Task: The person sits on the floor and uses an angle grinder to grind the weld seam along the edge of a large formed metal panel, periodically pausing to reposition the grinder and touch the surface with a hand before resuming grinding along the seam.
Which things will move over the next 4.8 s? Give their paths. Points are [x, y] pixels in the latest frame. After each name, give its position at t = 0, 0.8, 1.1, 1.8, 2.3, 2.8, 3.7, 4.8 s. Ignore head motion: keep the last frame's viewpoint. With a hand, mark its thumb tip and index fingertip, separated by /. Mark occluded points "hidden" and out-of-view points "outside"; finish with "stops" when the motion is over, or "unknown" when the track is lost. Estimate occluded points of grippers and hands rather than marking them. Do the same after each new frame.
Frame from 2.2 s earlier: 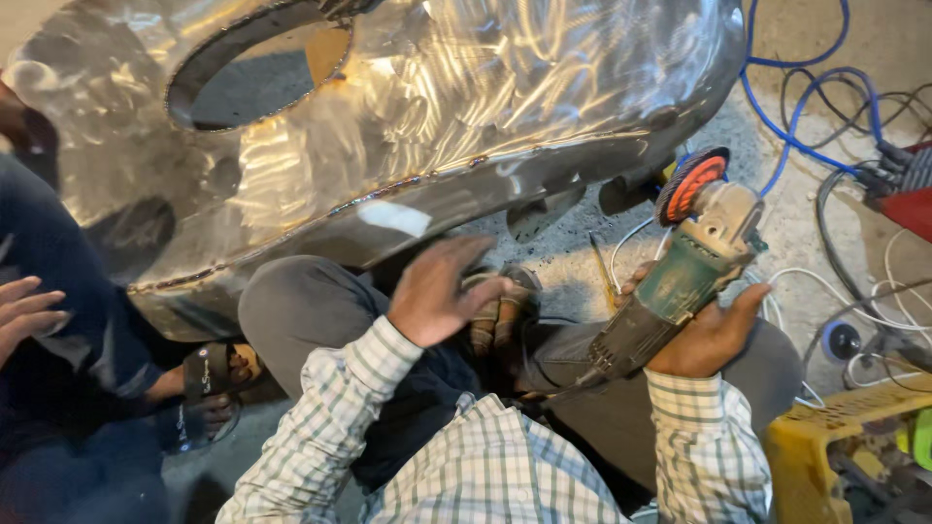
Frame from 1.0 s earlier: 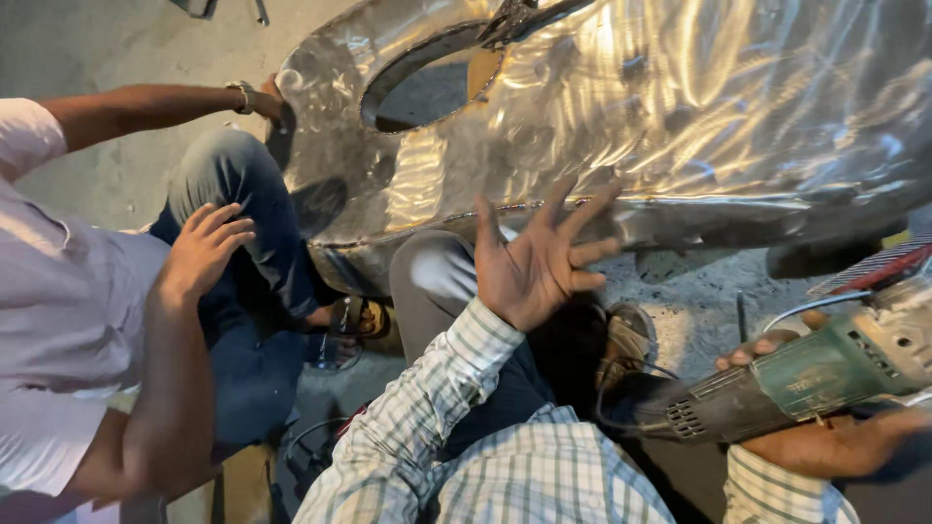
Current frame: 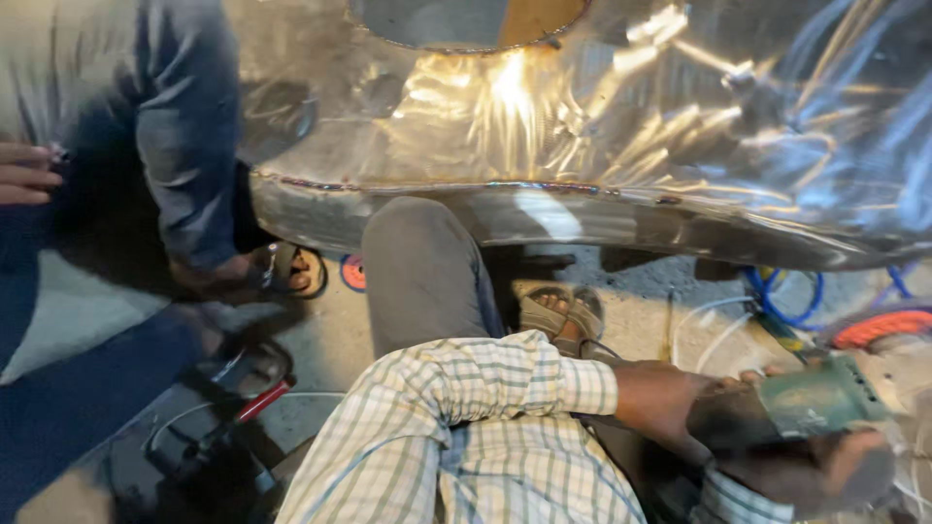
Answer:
green angle grinder with orange disc: [818, 400] [699, 345] [697, 282] [680, 238] [683, 238] [694, 213] [677, 243] [683, 220]
left hand: [600, 398]/[630, 351] [608, 421]/[645, 339] [640, 352]/[646, 283] [636, 303]/[660, 227] [636, 304]/[665, 225] [649, 292]/[670, 211] [627, 312]/[655, 233] [640, 296]/[657, 219]
right hand: [890, 442]/[874, 377] [765, 377]/[700, 323] [733, 295]/[716, 275] [691, 239]/[699, 231] [694, 236]/[704, 226] [701, 202]/[710, 212] [678, 242]/[691, 238] [696, 217]/[697, 218]

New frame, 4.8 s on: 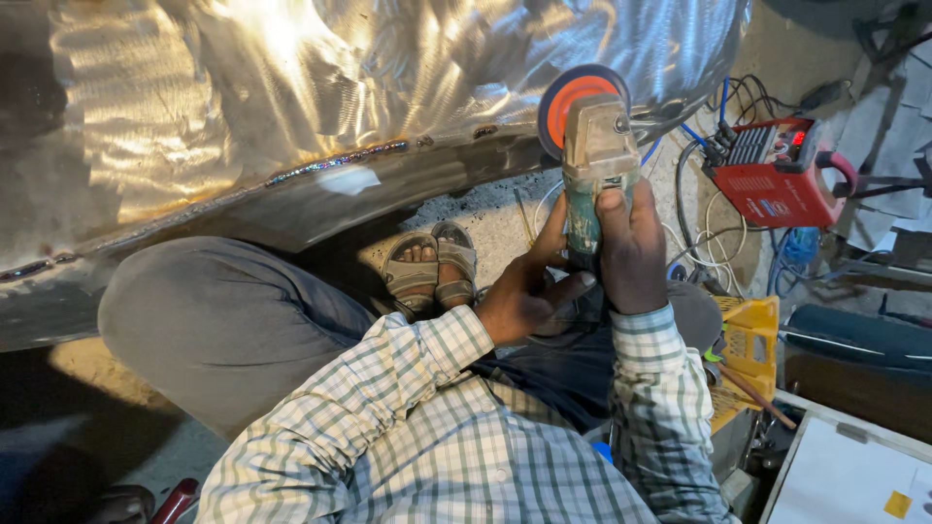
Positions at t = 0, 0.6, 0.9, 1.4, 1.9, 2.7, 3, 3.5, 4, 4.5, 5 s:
green angle grinder with orange disc: [596, 189] [617, 133] [599, 131] [594, 130] [640, 190] [618, 192] [581, 213] [580, 196] [586, 206] [587, 211] [547, 222]
left hand: [583, 285]/[565, 193] [633, 246]/[583, 146] [625, 253]/[570, 146] [625, 264]/[569, 150] [617, 266]/[613, 198] [610, 281]/[591, 206] [575, 299]/[558, 227] [571, 272]/[557, 206] [597, 269]/[580, 211] [606, 278]/[594, 218] [555, 283]/[544, 230]
right hand: [617, 192]/[605, 179] [625, 107]/[621, 118] [607, 104]/[610, 113] [607, 97]/[607, 106] [666, 180]/[639, 175] [637, 188]/[620, 185] [598, 222]/[593, 202] [595, 202]/[588, 186] [605, 193]/[588, 183] [603, 204]/[592, 192] [559, 235]/[576, 196]

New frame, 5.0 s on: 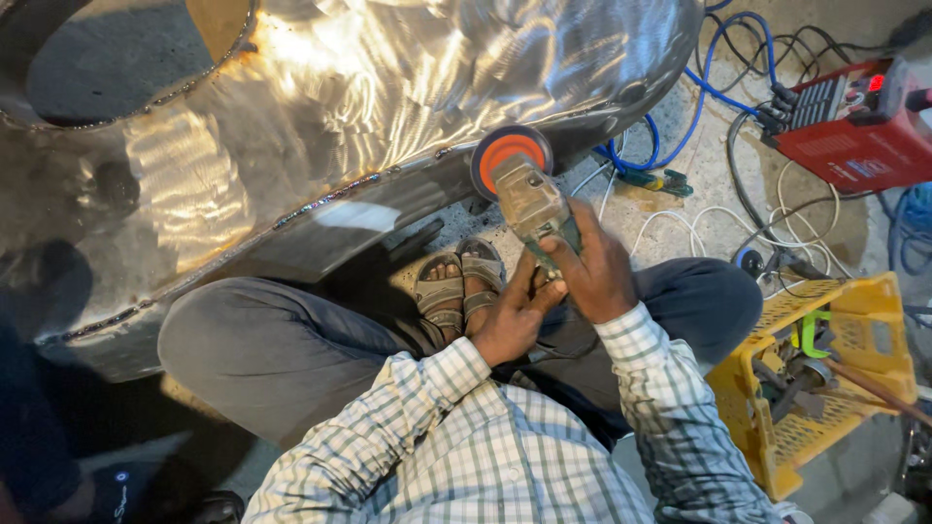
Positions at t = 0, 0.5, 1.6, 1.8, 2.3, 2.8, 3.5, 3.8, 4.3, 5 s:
green angle grinder with orange disc: [542, 226] [512, 225] [638, 208] [592, 218] [649, 211] [573, 223] [538, 214] [539, 203] [532, 193] [517, 165]
left hand: [562, 287]/[548, 234] [545, 284]/[536, 249] [633, 274]/[604, 219] [601, 281]/[579, 237] [651, 281]/[620, 224] [597, 297]/[567, 243] [577, 279]/[550, 234] [576, 269]/[563, 222] [568, 258]/[558, 204] [558, 226]/[537, 177]
right hand: [546, 237]/[565, 194] [526, 250]/[547, 199] [655, 220]/[652, 195] [614, 237]/[625, 197] [667, 227]/[659, 206] [586, 242]/[597, 204] [545, 218]/[552, 188] [538, 207]/[547, 179] [532, 192]/[543, 169] [509, 159]/[538, 151]

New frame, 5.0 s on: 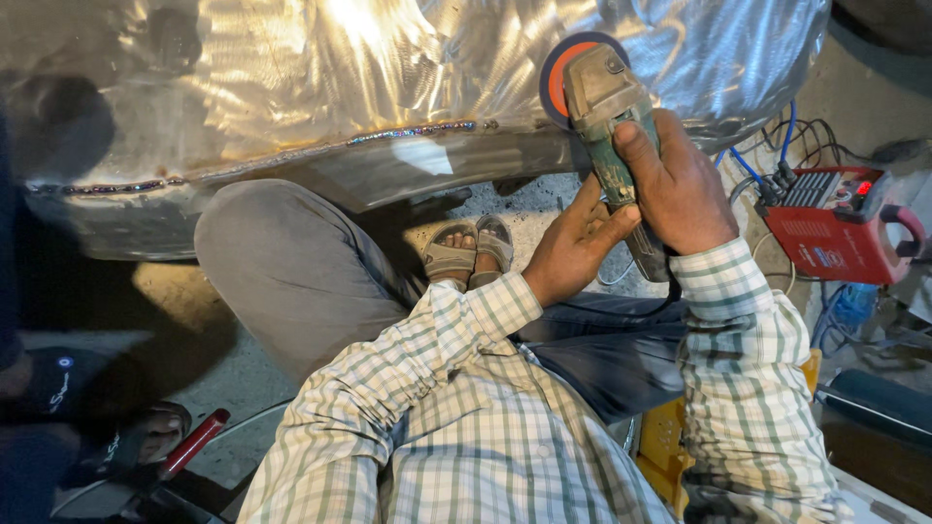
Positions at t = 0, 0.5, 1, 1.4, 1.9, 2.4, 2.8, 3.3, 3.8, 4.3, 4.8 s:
green angle grinder with orange disc: [613, 143] [612, 178] [590, 213] [577, 215] [584, 199] [593, 177] [595, 161] [601, 155] [574, 200] [548, 211] [544, 211]
left hand: [632, 219]/[619, 163] [624, 254]/[624, 200] [591, 280]/[594, 254] [581, 280]/[581, 256] [593, 276]/[589, 243] [607, 254]/[601, 205] [610, 238]/[603, 194] [624, 223]/[623, 200] [579, 271]/[581, 225] [562, 274]/[563, 246] [563, 275]/[558, 248]
right hand: [622, 131]/[637, 135] [622, 180]/[632, 153] [586, 233]/[622, 188] [574, 236]/[610, 189] [592, 219]/[613, 181] [610, 182]/[613, 164] [612, 158]/[618, 149] [614, 143]/[623, 142] [579, 218]/[605, 179] [551, 234]/[583, 189] [556, 238]/[583, 191]

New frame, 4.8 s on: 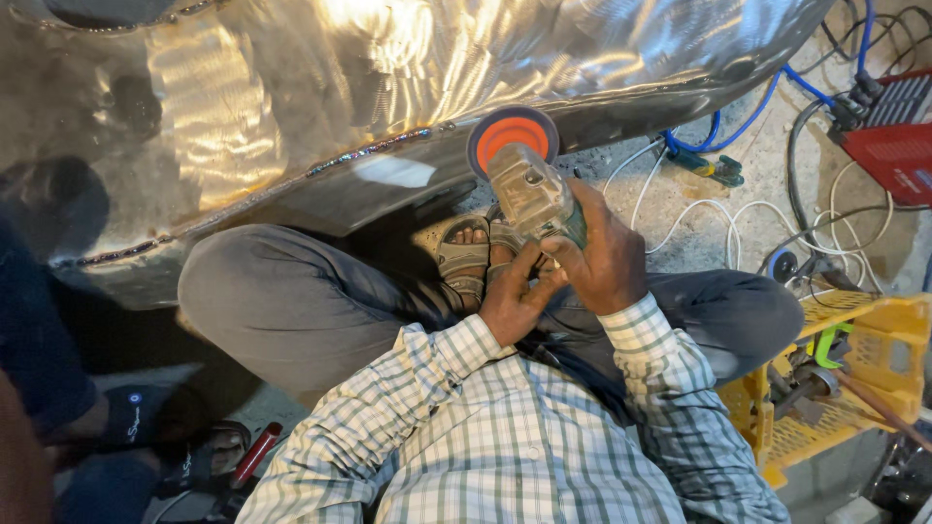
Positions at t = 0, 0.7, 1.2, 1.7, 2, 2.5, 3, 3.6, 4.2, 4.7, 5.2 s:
green angle grinder with orange disc: [536, 207] [572, 202] [567, 207] [527, 222] [504, 208] [558, 200] [609, 200] [671, 196] [728, 186] [669, 190] [769, 155]
left hand: [570, 274]/[564, 241] [574, 273]/[563, 221] [582, 290]/[578, 237] [556, 289]/[541, 252] [536, 280]/[523, 247] [577, 282]/[559, 223] [604, 291]/[591, 231] [665, 280]/[644, 221] [729, 276]/[703, 226] [682, 277]/[662, 262] [682, 239]/[673, 185]
right hand: [546, 241]/[575, 179] [575, 227]/[598, 182] [578, 233]/[593, 189] [535, 247]/[556, 195] [515, 242]/[542, 184] [571, 226]/[590, 182] [618, 218]/[625, 186] [688, 212]/[693, 181] [761, 201]/[747, 192] [699, 198]/[691, 178] [853, 122]/[782, 131]

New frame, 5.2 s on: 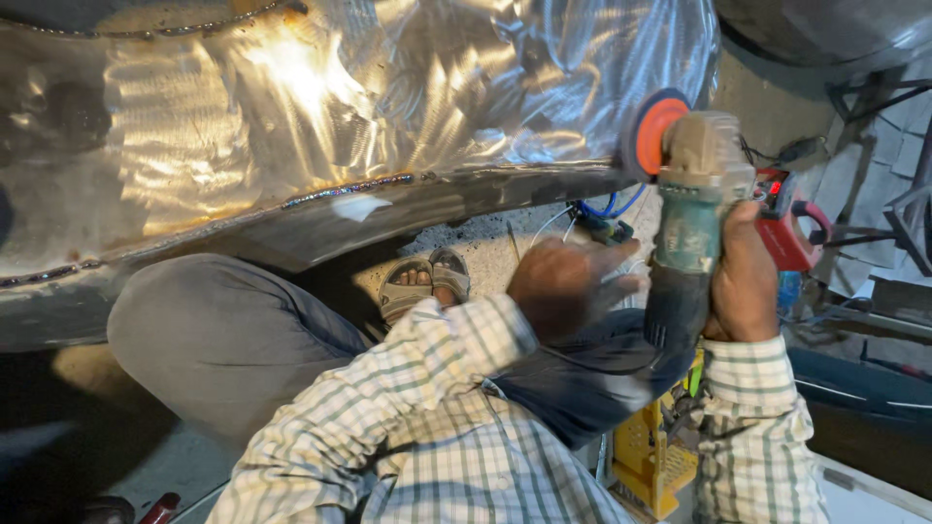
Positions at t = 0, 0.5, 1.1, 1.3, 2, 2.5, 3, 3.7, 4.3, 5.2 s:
green angle grinder with orange disc: [687, 226] [751, 279] [726, 264] [699, 250] [651, 179] [614, 125] [601, 119] [576, 51] [566, 58] [537, 48]
left hand: [631, 288]/[618, 244] [582, 163]/[531, 71] [515, 161]/[469, 85] [631, 332]/[598, 264] [669, 299]/[644, 257] [697, 227]/[679, 207] [683, 214]/[667, 197] [644, 160]/[634, 154] [632, 173]/[625, 166] [600, 150]/[596, 157]
right hand: [744, 208]/[692, 209] [844, 293]/[747, 247] [786, 278]/[716, 240] [753, 257]/[692, 218] [708, 160]/[650, 163] [639, 92]/[638, 124] [621, 87]/[622, 117] [588, 16]/[600, 48] [573, 26]/[592, 51] [534, 3]/[556, 25]

